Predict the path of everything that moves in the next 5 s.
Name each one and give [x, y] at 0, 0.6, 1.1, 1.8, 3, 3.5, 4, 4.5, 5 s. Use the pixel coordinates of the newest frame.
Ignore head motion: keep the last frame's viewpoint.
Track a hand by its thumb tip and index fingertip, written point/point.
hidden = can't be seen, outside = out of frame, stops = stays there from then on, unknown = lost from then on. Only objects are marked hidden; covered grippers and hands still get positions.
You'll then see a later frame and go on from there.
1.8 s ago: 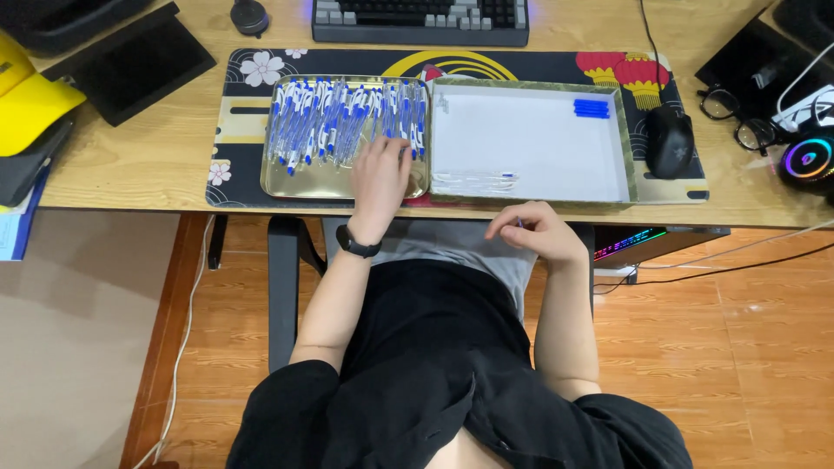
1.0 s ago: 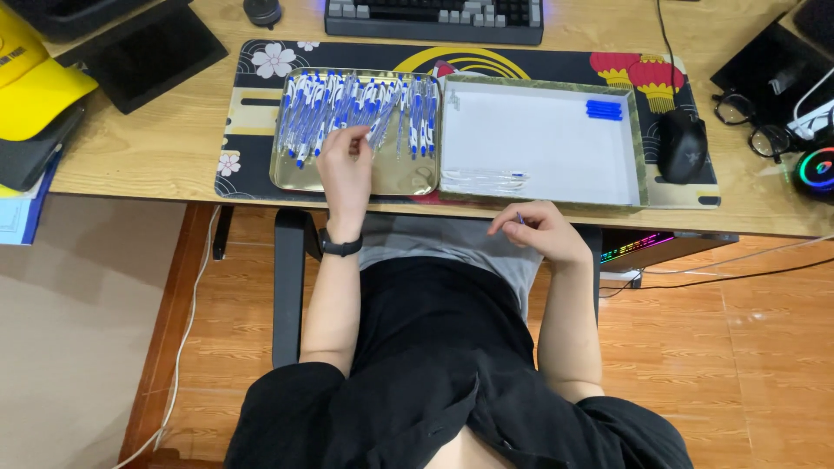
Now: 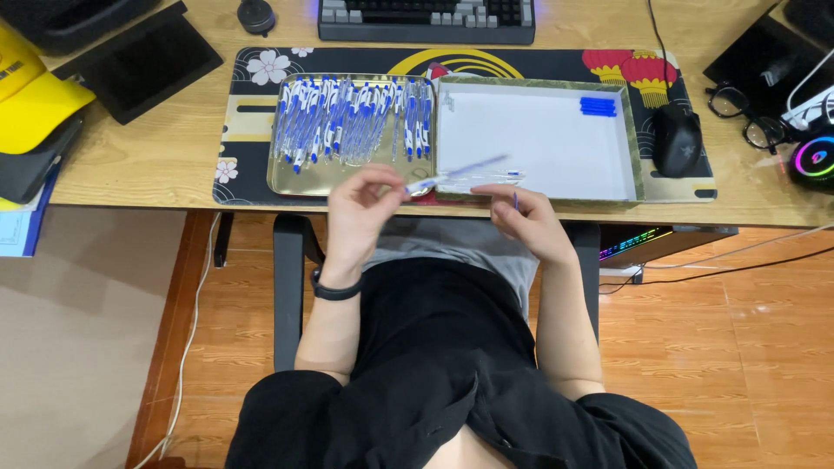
thin blue ink refill: [516, 201] [528, 207] [538, 212] [548, 185] [497, 216] [493, 215] [506, 207] [527, 189] [506, 202]
clear pen barrel with white clip: [455, 173] [508, 213] [465, 203] [449, 210] [457, 198] [456, 195] [456, 201] [447, 197] [449, 206]
blue pen plunger: hidden [475, 248] [419, 191] [456, 186] [438, 166] [432, 169] [445, 187] [451, 188] [476, 199]
left hand: [406, 190]/[400, 179] [483, 235]/[495, 223] [447, 196]/[451, 183] [446, 194]/[469, 183] [450, 189]/[452, 169] [449, 190]/[444, 171] [460, 202]/[455, 186] [460, 203]/[451, 191] [468, 209]/[458, 200]
right hand: [494, 206]/[474, 195] [516, 185]/[499, 192] [499, 201]/[487, 204] [536, 173]/[508, 178] [465, 204]/[457, 195] [467, 200]/[460, 189] [475, 200]/[464, 197] [516, 184]/[487, 200] [470, 205]/[473, 189]

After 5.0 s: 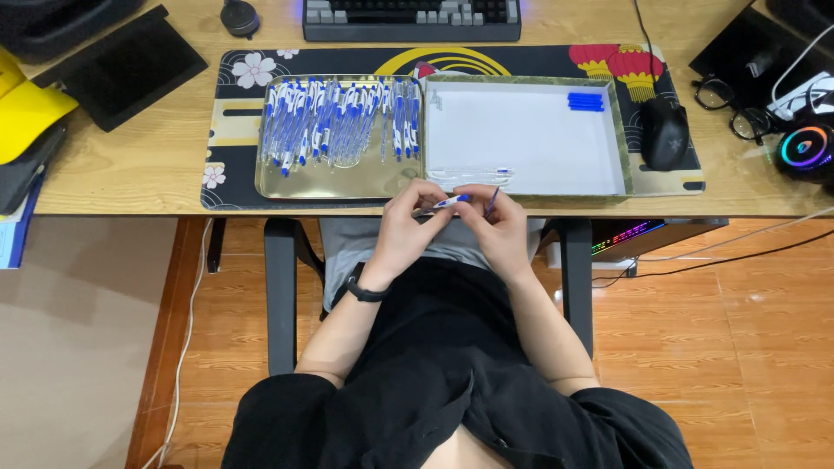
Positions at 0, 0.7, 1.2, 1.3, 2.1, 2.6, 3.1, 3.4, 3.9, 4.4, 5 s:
thin blue ink refill: [493, 201] [509, 194] [551, 198] [542, 199] [514, 199] [518, 200] [512, 196] [492, 206] [580, 111] [582, 113] [582, 106]
clear pen barrel with white clip: [437, 206] [442, 210] [461, 208] [456, 200] [441, 223] [428, 213] [416, 216] [429, 209] [420, 202] [412, 199] [411, 202]
blue pen plunger: [463, 198] [471, 194] [504, 196] [496, 200] [474, 213] [472, 202] [457, 197] [458, 203] [581, 124] [584, 109] [586, 110]
left hand: [455, 208]/[445, 200] [462, 210]/[462, 198] [463, 210]/[471, 206] [454, 203]/[465, 198] [469, 226]/[472, 221] [460, 206]/[464, 200] [447, 198]/[450, 192] [462, 207]/[464, 193] [445, 196]/[455, 187] [436, 192]/[446, 185] [434, 192]/[444, 188]
right hand: [457, 204]/[460, 188] [465, 198]/[470, 190] [515, 185]/[507, 183] [504, 190]/[500, 188] [470, 202]/[473, 195] [476, 194]/[480, 190] [469, 199]/[472, 192] [471, 213]/[463, 202] [593, 126]/[589, 123] [597, 116]/[595, 109] [592, 109]/[612, 111]

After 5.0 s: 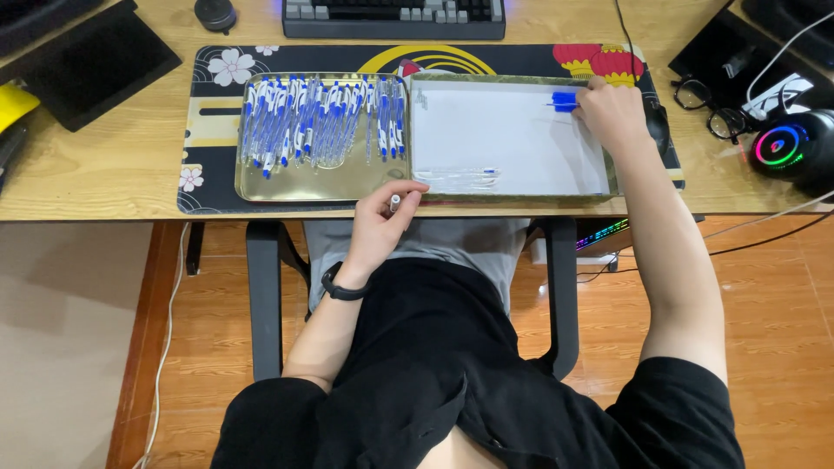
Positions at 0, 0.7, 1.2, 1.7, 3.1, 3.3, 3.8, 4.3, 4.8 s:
thin blue ink refill: [563, 106] [476, 204] [452, 236] [542, 162] [544, 104] [507, 107] [498, 118] [468, 132] [462, 146]
clear pen barrel with white clip: [394, 205] [386, 222] [407, 225] [470, 184] [510, 78] [472, 106] [487, 107] [471, 151] [446, 162]
left hand: [418, 194]/[427, 190] [368, 205]/[405, 166] [346, 206]/[396, 176] [422, 207]/[438, 202] [439, 203]/[447, 199] [437, 199]/[443, 192] [436, 200]/[442, 194] [438, 201]/[444, 197] [434, 197]/[440, 192]
right hand: [572, 108]/[592, 111] [459, 206]/[456, 205] [431, 244]/[426, 246] [492, 173]/[485, 163] [513, 94]/[500, 76] [484, 121]/[480, 108] [486, 116]/[478, 108] [475, 141]/[468, 132] [456, 151]/[468, 166]

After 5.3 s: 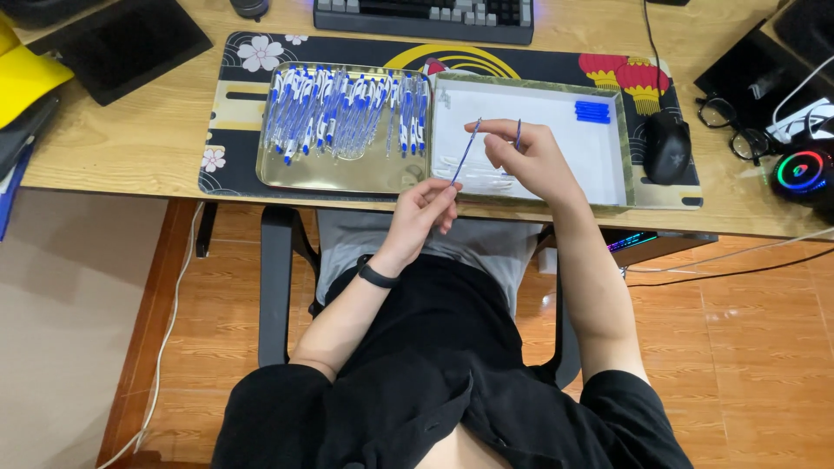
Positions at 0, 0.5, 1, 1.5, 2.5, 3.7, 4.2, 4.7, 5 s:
thin blue ink refill: [517, 135] [537, 76] [457, 77] [475, 86] [568, 168] [594, 156] [602, 195] [558, 189] [539, 192]
thin blue ink refill: [465, 152] [497, 194] [519, 227] [462, 179] [571, 186] hidden hidden hidden hidden
left hand: [454, 190]/[461, 186] [475, 219]/[479, 221] [486, 244]/[491, 247] [457, 216]/[467, 219] [475, 232]/[494, 225] [375, 163]/[375, 145] [367, 165]/[368, 162] [357, 166]/[356, 167] [352, 165]/[348, 154]
right hand: [488, 137]/[471, 131] [500, 77]/[498, 86] [475, 100]/[481, 105] [448, 90]/[459, 118] [578, 189]/[576, 190] [580, 165]/[560, 176] [619, 195]/[571, 202] [555, 194]/[520, 211] [528, 196]/[501, 213]

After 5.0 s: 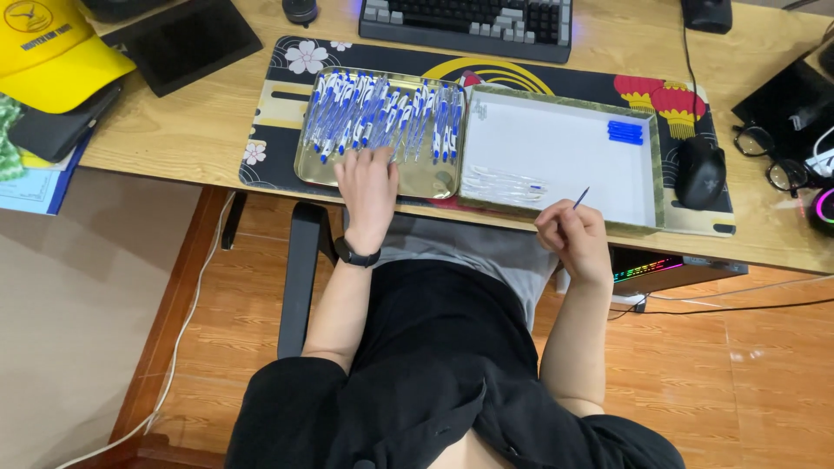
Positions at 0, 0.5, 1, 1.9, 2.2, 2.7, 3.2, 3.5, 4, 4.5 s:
thin blue ink refill: [576, 203] [566, 198] [597, 207] [552, 206] [544, 203] [527, 213] [513, 221] [510, 222] [519, 224] [534, 208]
clear pen barrel with white clip: [384, 124] [379, 125] [534, 212] [490, 197] [492, 201] [482, 194] [479, 198] [479, 196] [485, 196] [490, 203]
blue pen plunger: hidden hidden [581, 191] [506, 177] [504, 182] [490, 166] [473, 159] [463, 159] [475, 168] [490, 184]
left hand: [391, 166]/[389, 155] [383, 150]/[387, 141] [488, 231]/[503, 212] [487, 203]/[494, 196] [492, 210]/[498, 201] [482, 197]/[486, 186] [478, 190]/[478, 178] [481, 189]/[477, 174] [484, 196]/[482, 177] [495, 209]/[492, 191]
right hand: [566, 207]/[536, 222] [546, 198]/[526, 214] [559, 191]/[554, 183] [558, 192]/[515, 201] [536, 192]/[504, 209] [512, 200]/[496, 194] [494, 202]/[488, 188] [490, 204]/[486, 190] [496, 200]/[491, 189] [521, 196]/[500, 199]

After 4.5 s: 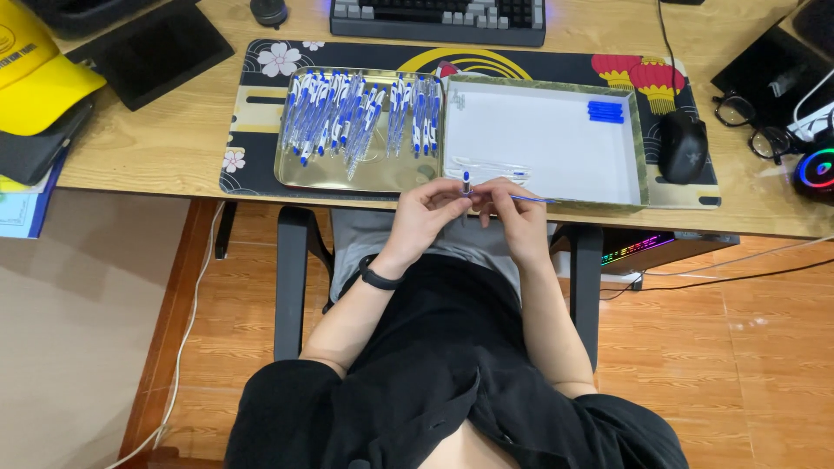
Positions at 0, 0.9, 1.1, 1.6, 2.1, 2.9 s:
thin blue ink refill: [511, 197] [521, 190] [520, 193] [524, 195] [540, 190] [564, 192]
clear pen barrel with white clip: [467, 195] [470, 203] [469, 206] [471, 209] [475, 213] [476, 205]
blue pen plunger: [465, 176] [489, 186] [490, 188] [489, 194] [495, 198] [516, 196]
left hand: [471, 201]/[468, 183] [480, 212]/[472, 194] [484, 214]/[476, 194] [485, 213]/[480, 199] [487, 217]/[485, 204] [478, 206]/[480, 203]
right hand: [496, 186]/[476, 191] [491, 189]/[488, 184] [486, 190]/[486, 182] [488, 196]/[485, 191] [503, 190]/[499, 187] [531, 183]/[519, 185]

